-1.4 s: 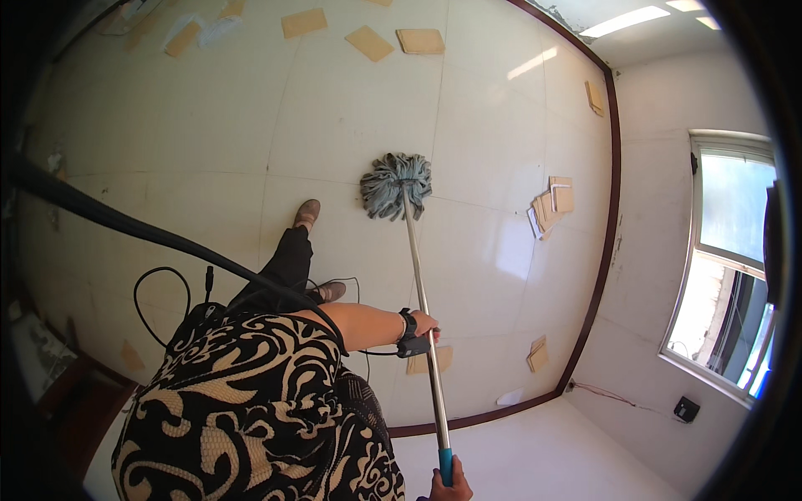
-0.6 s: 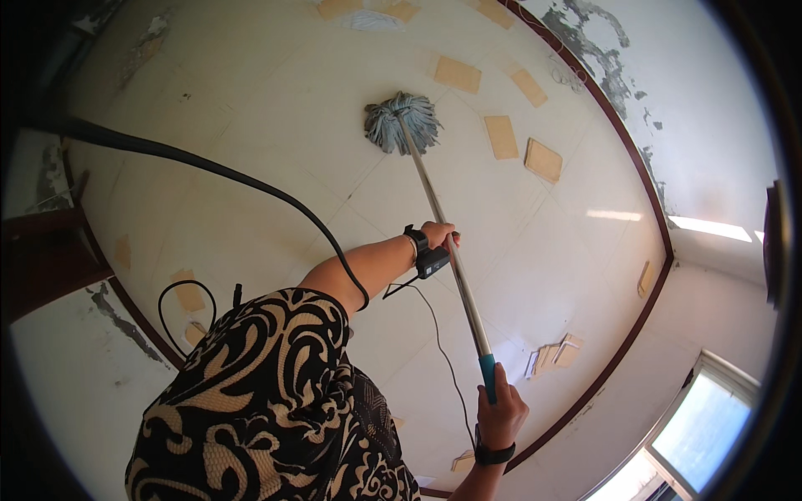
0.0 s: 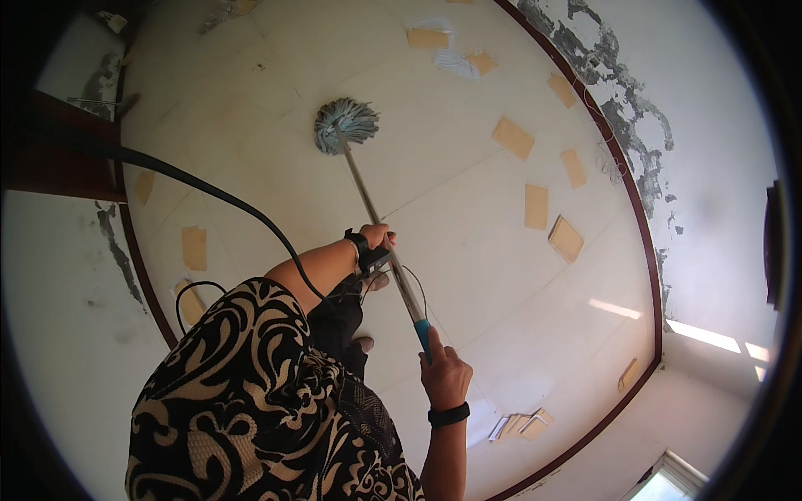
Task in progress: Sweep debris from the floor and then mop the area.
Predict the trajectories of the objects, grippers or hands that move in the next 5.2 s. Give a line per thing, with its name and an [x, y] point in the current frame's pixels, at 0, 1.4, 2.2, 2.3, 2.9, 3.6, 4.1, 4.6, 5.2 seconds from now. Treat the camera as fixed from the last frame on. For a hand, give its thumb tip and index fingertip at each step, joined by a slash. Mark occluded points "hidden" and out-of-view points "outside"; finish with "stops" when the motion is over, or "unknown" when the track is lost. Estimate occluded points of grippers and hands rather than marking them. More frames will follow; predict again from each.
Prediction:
grey string mop with metal handle: [373, 215] [250, 205] [255, 136] [267, 143] [366, 215] [301, 124] [221, 71] [197, 73] [252, 74]
left hand: [388, 225]/[392, 236] [309, 224]/[325, 232] [271, 226]/[278, 226] [273, 225]/[282, 224] [346, 210]/[353, 212] [230, 166]/[237, 165] [204, 186]/[208, 183] [237, 108]/[248, 109] [330, 44]/[334, 48]
right hand: [428, 359]/[438, 333] [325, 287]/[326, 263] [360, 169]/[362, 154] [388, 185]/[391, 168] [521, 323]/[530, 319] [431, 172]/[439, 157] [281, 75]/[277, 62] [254, 69]/[246, 61] outside

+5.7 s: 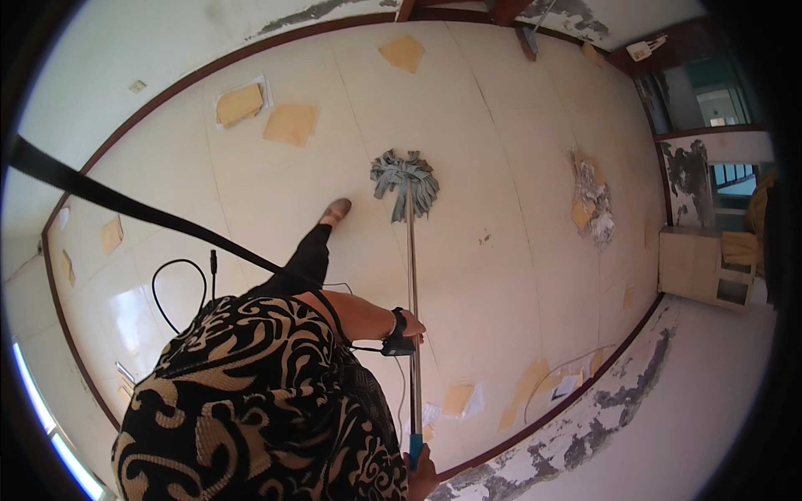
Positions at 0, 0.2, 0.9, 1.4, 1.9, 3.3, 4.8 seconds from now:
grey string mop with metal handle: [412, 276] [409, 220] [382, 76] [387, 85] [450, 164] [365, 360] [489, 407]
left hand: [423, 332]/[421, 339] [423, 278]/[421, 283] [404, 121]/[405, 128] [405, 145]/[401, 151] [473, 247]/[465, 252] [283, 369]/[274, 368] [449, 419]/[438, 418]
right hand: [412, 458]/[423, 450] [436, 406]/[450, 393] [440, 199]/[451, 181] [433, 182]/[444, 157] [487, 326]/[505, 299] [184, 408]/[203, 418] [420, 449]/[428, 453]

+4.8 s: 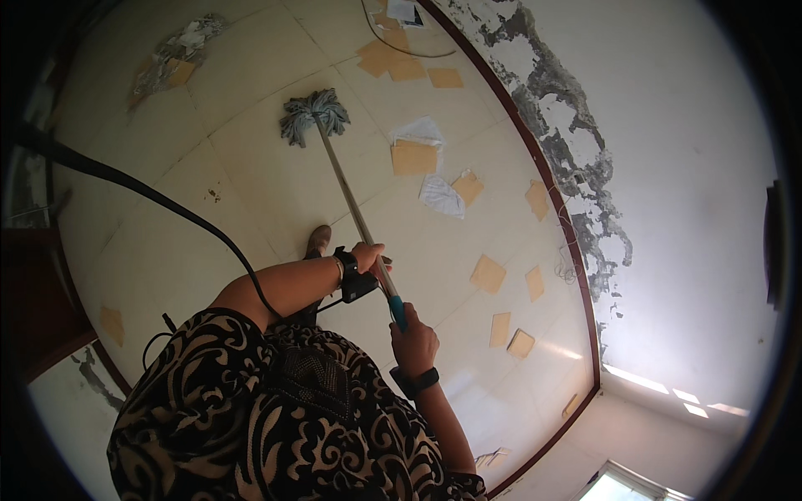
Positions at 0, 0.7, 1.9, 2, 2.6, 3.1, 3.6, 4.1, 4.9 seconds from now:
grey string mop with metal handle: [350, 200] [394, 175] outside outside outside outside outside outside outside
left hand: [383, 245]/[382, 261] [435, 244]/[428, 257] [371, 17]/[372, 25] [375, 13]/[377, 19] [399, 39]/[395, 43] outside outside outside outside
right hand: [398, 328]/[410, 309] [534, 350]/[529, 330] [364, 17]/[369, 14] [384, 12]/[386, 11] outside outside outside outside outside

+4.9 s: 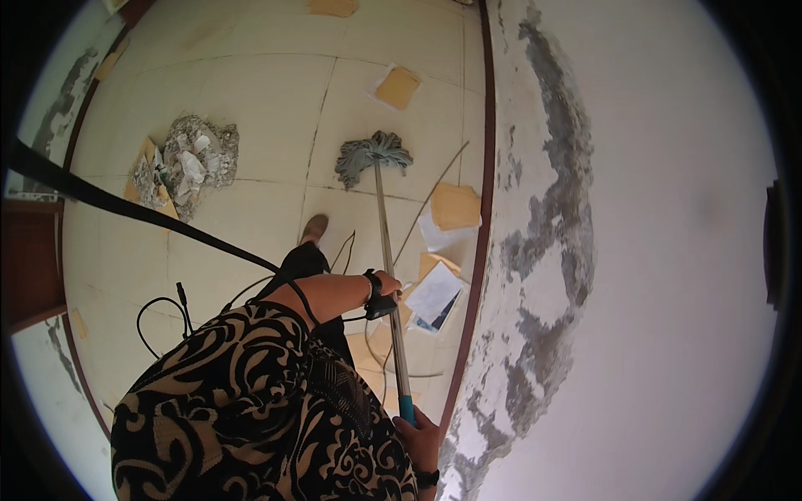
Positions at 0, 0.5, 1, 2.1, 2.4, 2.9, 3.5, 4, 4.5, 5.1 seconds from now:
grey string mop with metal handle: [387, 250] [405, 187] [346, 100] hidden hidden [415, 86] outside outside outside outside
left hand: [401, 291]/[400, 297] [441, 240]/[441, 249] [357, 146]/[360, 143] unknown
right hand: [400, 424]/[404, 415] [500, 376]/[510, 371] [419, 209]/[433, 206] [479, 207]/[481, 191] [498, 232]/[495, 220] [438, 110]/[442, 103] outside outside outside outside

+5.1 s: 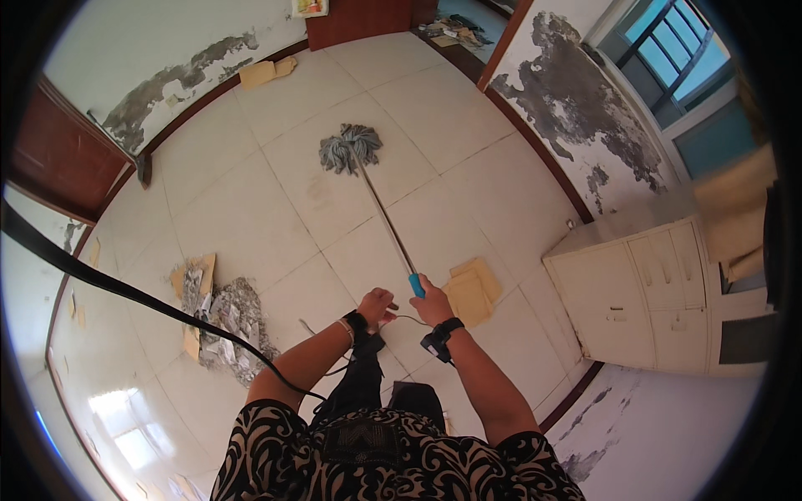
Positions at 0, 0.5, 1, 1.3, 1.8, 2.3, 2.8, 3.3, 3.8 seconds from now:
grey string mop with metal handle: [381, 210] [429, 264] [455, 325] [408, 302] [298, 264] [385, 316] [492, 361] [491, 289] [440, 140]
left hand: [392, 294]/[393, 298] [477, 335]/[474, 332] [505, 360]/[503, 359] [453, 325]/[458, 333] [342, 282]/[347, 286] [427, 336]/[428, 338] [515, 408]/[513, 406] [522, 339]/[525, 342] [450, 215]/[457, 222]
right hand: [416, 300]/[425, 275] [515, 390]/[518, 361] [599, 438]/[598, 414] [554, 411]/[550, 383] [396, 346]/[386, 317] [528, 419]/[523, 395] [568, 490]/[575, 473] [546, 392]/[553, 370] [476, 208]/[476, 187]

